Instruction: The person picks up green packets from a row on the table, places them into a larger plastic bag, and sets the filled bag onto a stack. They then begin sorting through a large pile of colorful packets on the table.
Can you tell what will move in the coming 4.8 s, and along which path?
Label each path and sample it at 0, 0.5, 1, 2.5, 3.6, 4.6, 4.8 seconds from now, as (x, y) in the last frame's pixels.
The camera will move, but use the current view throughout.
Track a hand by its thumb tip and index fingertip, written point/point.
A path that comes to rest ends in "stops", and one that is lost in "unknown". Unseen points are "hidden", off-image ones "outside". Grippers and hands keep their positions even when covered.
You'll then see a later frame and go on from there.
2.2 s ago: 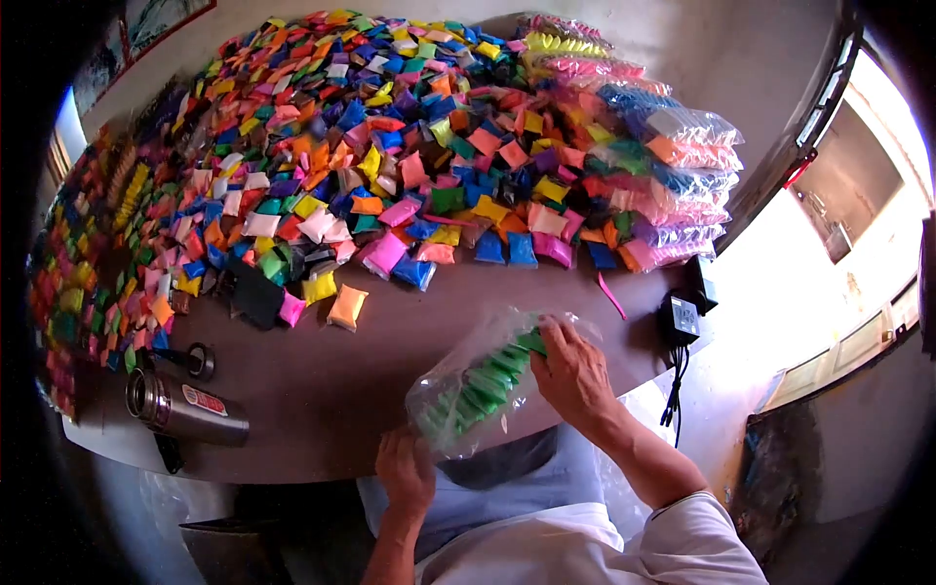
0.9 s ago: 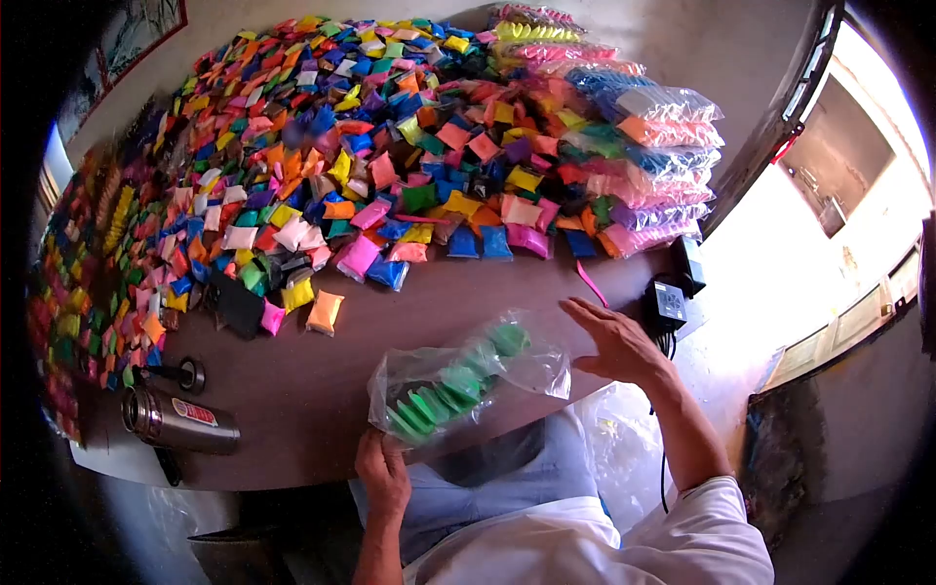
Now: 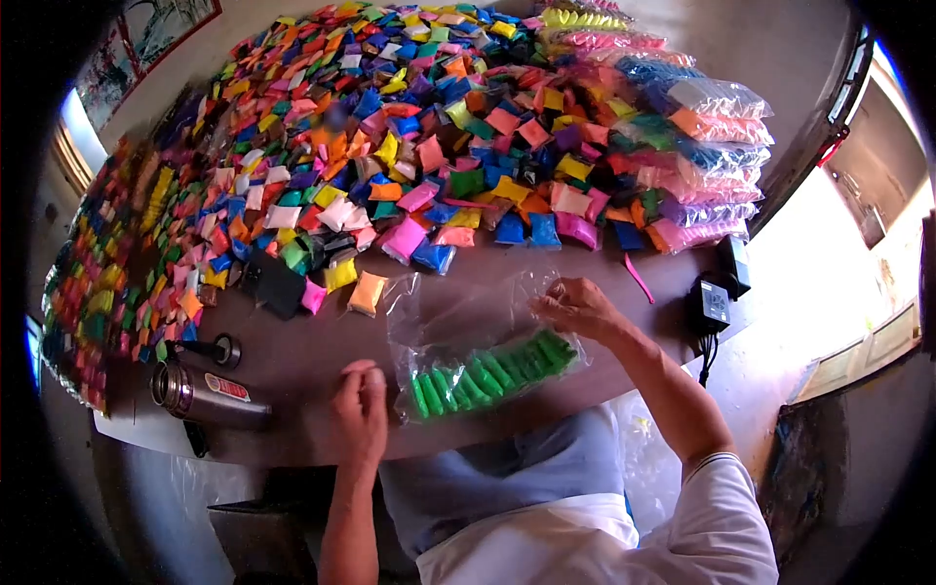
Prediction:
left hand: (374, 370)/(376, 369) (436, 362)/(421, 365) (413, 352)/(411, 352) (464, 361)/(451, 367) (430, 362)/(419, 372) (445, 365)/(437, 378) (449, 364)/(438, 373)
right hand: (535, 310)/(548, 310) (556, 326)/(551, 312) (531, 346)/(524, 332) (508, 366)/(516, 346) (473, 374)/(487, 366) (523, 348)/(533, 343) (496, 359)/(498, 345)

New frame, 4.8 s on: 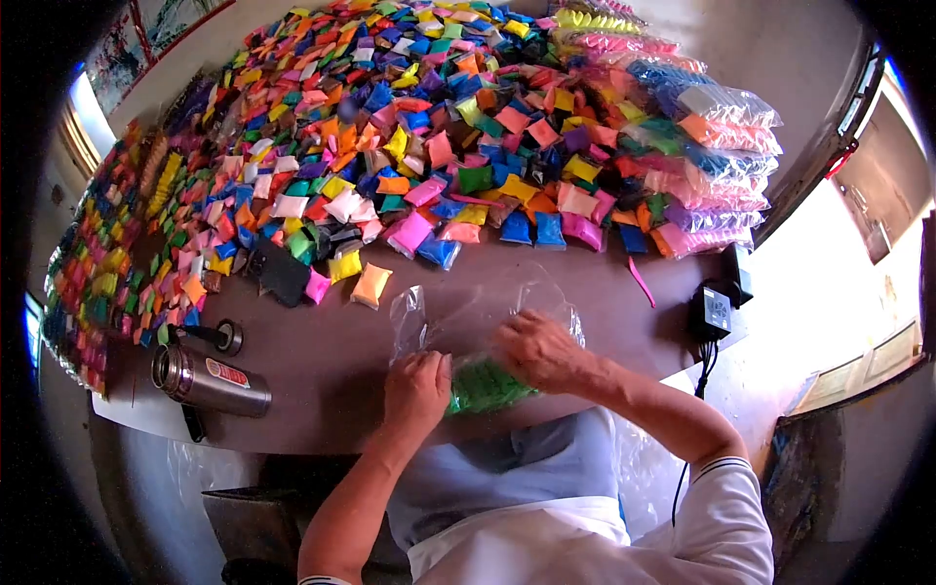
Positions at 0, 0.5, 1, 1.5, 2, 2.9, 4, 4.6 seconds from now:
left hand: (449, 358)/(438, 367) (475, 359)/(456, 359) (469, 364)/(455, 368) (475, 366)/(462, 367) (474, 367)/(461, 366) (472, 366)/(461, 371) (437, 407)/(430, 376) (368, 379)/(388, 386)
right hand: (496, 355)/(499, 341) (484, 364)/(484, 356) (517, 258)/(528, 253) (563, 208)/(564, 218) (603, 173)/(595, 193) (459, 329)/(463, 315) (492, 383)/(470, 366) (500, 382)/(471, 362)

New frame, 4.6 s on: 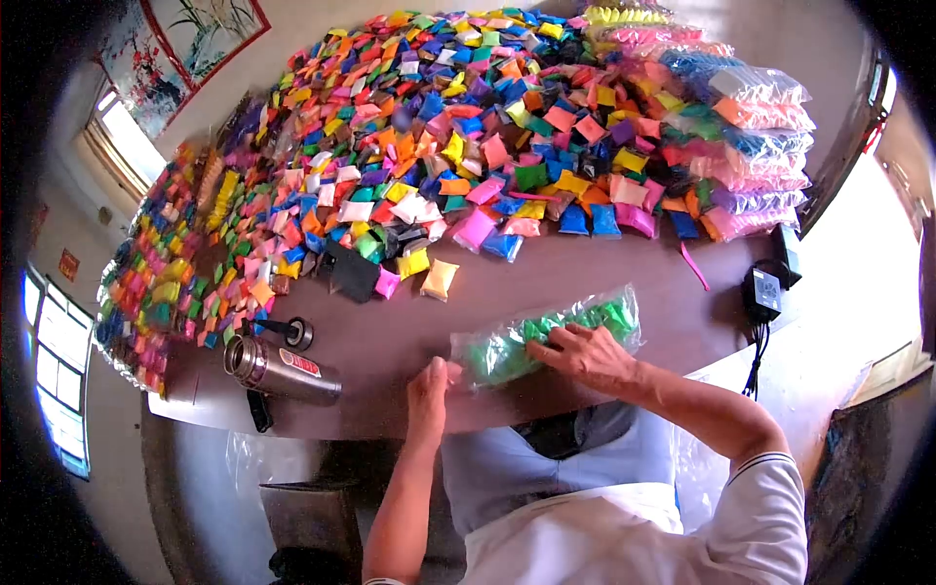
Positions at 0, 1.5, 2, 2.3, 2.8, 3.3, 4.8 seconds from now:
clear plastic bag of green packets: (546, 338) (544, 334) (547, 332) (547, 336) (545, 326) (609, 241) (745, 36)
left hand: (438, 361)/(456, 371) (462, 374)/(458, 381) (465, 374)/(458, 385) (462, 378)/(457, 388) (460, 370)/(459, 382) (455, 374)/(454, 391) (470, 373)/(461, 388)
right hand: (562, 363)/(535, 343) (625, 305)/(631, 298) (649, 298)/(649, 268) (574, 361)/(555, 331) (568, 353)/(550, 326) (629, 230)/(619, 232) (748, 33)/(756, 35)

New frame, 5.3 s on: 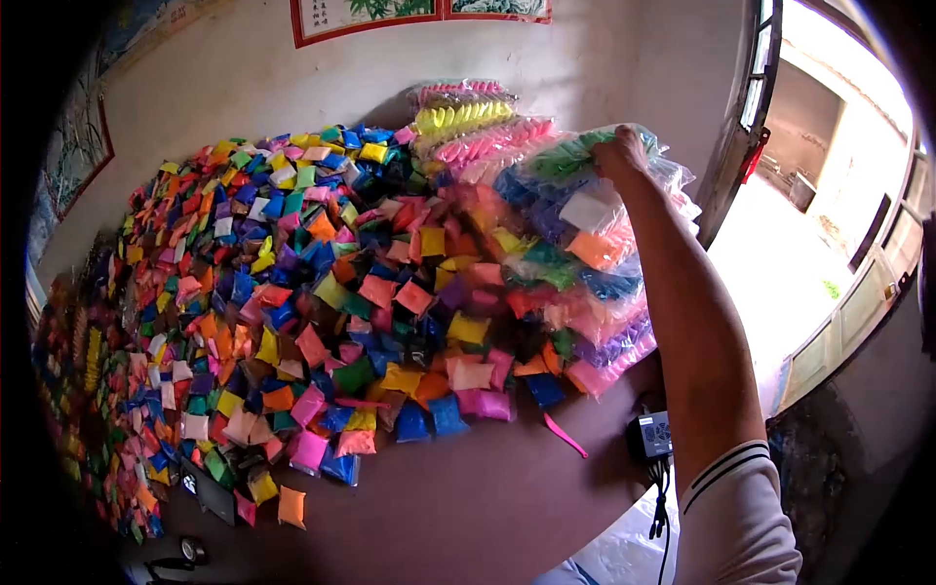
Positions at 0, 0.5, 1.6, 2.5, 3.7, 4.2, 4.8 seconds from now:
clear plastic bag of green packets: (586, 145) (562, 166) stops

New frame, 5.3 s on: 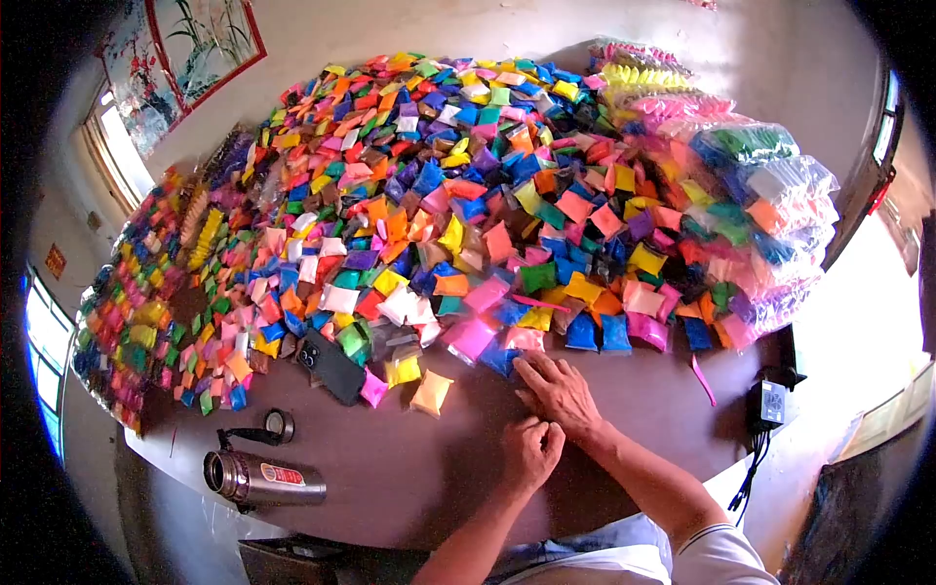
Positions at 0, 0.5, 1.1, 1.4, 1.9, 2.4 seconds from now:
bright pink packet: (648, 331) (648, 331) (648, 331) (648, 331) (653, 331) (676, 332)
right hand: (525, 393)/(522, 363) (507, 375)/(514, 346) (518, 365)/(524, 352) (532, 361)/(533, 353) (663, 345)/(673, 328) (682, 346)/(685, 336)

